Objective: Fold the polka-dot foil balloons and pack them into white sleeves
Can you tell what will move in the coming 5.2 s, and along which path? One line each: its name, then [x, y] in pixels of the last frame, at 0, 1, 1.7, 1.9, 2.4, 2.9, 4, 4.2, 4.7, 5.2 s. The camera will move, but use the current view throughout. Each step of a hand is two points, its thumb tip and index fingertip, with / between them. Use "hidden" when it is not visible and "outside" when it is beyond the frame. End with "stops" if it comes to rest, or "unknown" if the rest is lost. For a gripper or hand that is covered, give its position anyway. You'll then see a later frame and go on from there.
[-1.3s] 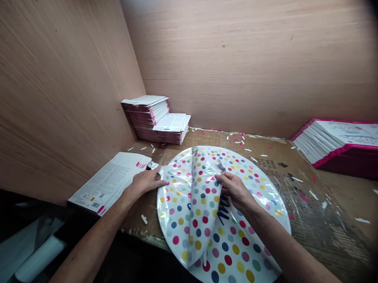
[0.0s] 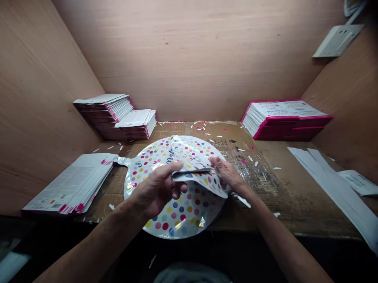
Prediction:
polka-dot foil balloon: [195, 167] [192, 157] [191, 155] [191, 155] [192, 154] [189, 155] [191, 166] [183, 179] [173, 172] [177, 167]
right hand: [214, 164]/[208, 161] [199, 148]/[200, 150] [217, 155]/[219, 161] [217, 157]/[220, 157] [215, 167]/[205, 160] [214, 165]/[206, 162] [194, 201]/[191, 183] [199, 196]/[189, 179] [184, 167]/[191, 175] [172, 179]/[171, 173]

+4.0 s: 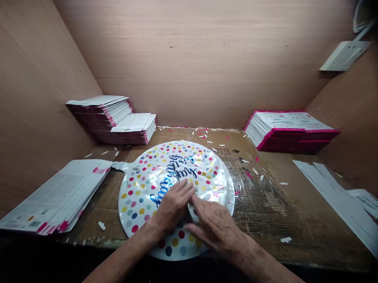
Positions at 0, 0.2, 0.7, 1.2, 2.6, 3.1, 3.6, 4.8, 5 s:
polka-dot foil balloon: [194, 181] [185, 196] [174, 185] [178, 179] [176, 180] [179, 176] [181, 181] [190, 217] [197, 221]
white paper sleeve: [58, 193] [58, 193] [58, 193] [58, 193] [58, 193] [58, 193] [58, 193] [86, 179] [91, 176]
left hand: [185, 199]/[195, 189] [164, 202]/[176, 195] [153, 196]/[156, 194] [166, 185]/[167, 175] [167, 180]/[162, 191] [165, 174]/[163, 177] [176, 179]/[171, 166] unknown
right hand: [196, 223]/[193, 200] [203, 216]/[191, 197] [186, 180]/[193, 188] [172, 193]/[171, 186] [188, 172]/[193, 181] [191, 170]/[194, 176] [181, 173]/[184, 169] [184, 195]/[187, 202] [195, 198]/[195, 204]

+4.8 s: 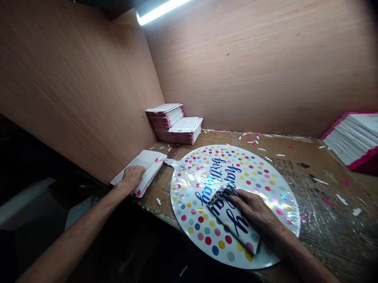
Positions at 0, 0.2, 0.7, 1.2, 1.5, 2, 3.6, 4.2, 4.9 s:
polka-dot foil balloon: [235, 219] [244, 225] [239, 263] [244, 252] [244, 228] [246, 223] [229, 209] hidden hidden
white paper sleeve: [154, 162] [157, 161] [224, 187] [224, 179] [225, 174] [225, 175] [233, 189] [250, 221] [258, 233]
right hand: [230, 195]/[232, 204] [243, 201]/[241, 207] [235, 239]/[229, 236] [242, 226]/[234, 225] [243, 202]/[246, 191] [245, 197]/[251, 205] unknown

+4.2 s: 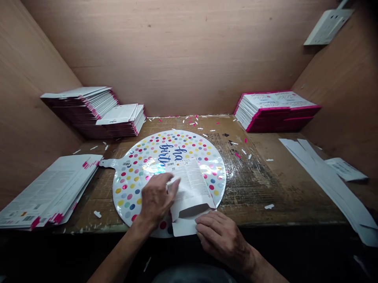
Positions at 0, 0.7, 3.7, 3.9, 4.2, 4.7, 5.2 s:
white paper sleeve: [190, 195] [200, 200] [77, 93] stops
left hand: [179, 182]/[177, 183] [202, 192]/[205, 179] [107, 165]/[99, 174] [121, 191]/[117, 202] [131, 190]/[128, 201] [118, 188]/[120, 193] [124, 180]/[120, 178]
right hand: [201, 227]/[195, 227] [200, 212]/[202, 211] [187, 167]/[189, 163] [210, 150]/[218, 156] [171, 152]/[176, 152] [126, 174]/[126, 176] [131, 167]/[134, 171]

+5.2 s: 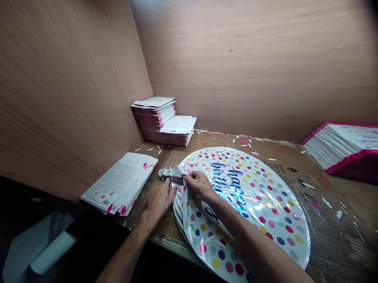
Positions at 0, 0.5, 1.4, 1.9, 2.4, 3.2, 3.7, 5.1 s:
polka-dot foil balloon: [239, 208] [243, 213] [254, 210] [266, 216] [303, 214] [252, 172] [241, 172] [254, 192]
left hand: [176, 187]/[171, 183] [187, 182]/[185, 181] [255, 219]/[240, 195] [233, 240]/[223, 253] [299, 220]/[273, 222] [215, 177]/[221, 184] [215, 174]/[210, 172] [243, 206]/[250, 184]
right hand: [186, 178]/[188, 182] [233, 179]/[236, 184] [269, 190]/[266, 190] [262, 213]/[258, 199] [265, 245]/[266, 220] [263, 173]/[273, 180] [275, 176]/[274, 183] [256, 210]/[254, 199]

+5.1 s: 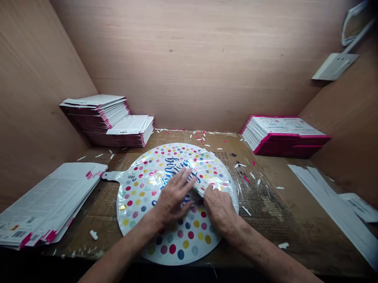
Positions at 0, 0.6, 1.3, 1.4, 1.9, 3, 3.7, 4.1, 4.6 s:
polka-dot foil balloon: [198, 182] [179, 205] [171, 188] [173, 187] [170, 198] [172, 179] [166, 218] [174, 225] [190, 230]
white paper sleeve: [50, 201] [50, 201] [50, 201] [50, 201] [50, 201] [50, 201] [50, 201] [55, 199] [79, 185]
left hand: [191, 197]/[196, 176] [154, 216]/[164, 212] [161, 201]/[155, 186] [159, 201]/[154, 187] [153, 202]/[168, 199] [164, 175]/[155, 164] [138, 189]/[137, 182] [56, 210]/[64, 212] [77, 196]/[80, 203]
right hand: [203, 197]/[204, 188] [192, 213]/[181, 208] [173, 188]/[178, 179] [168, 196]/[168, 186] [176, 217]/[169, 215] [181, 170]/[183, 172] [162, 196]/[168, 203] [171, 203]/[181, 209] [186, 206]/[187, 213]

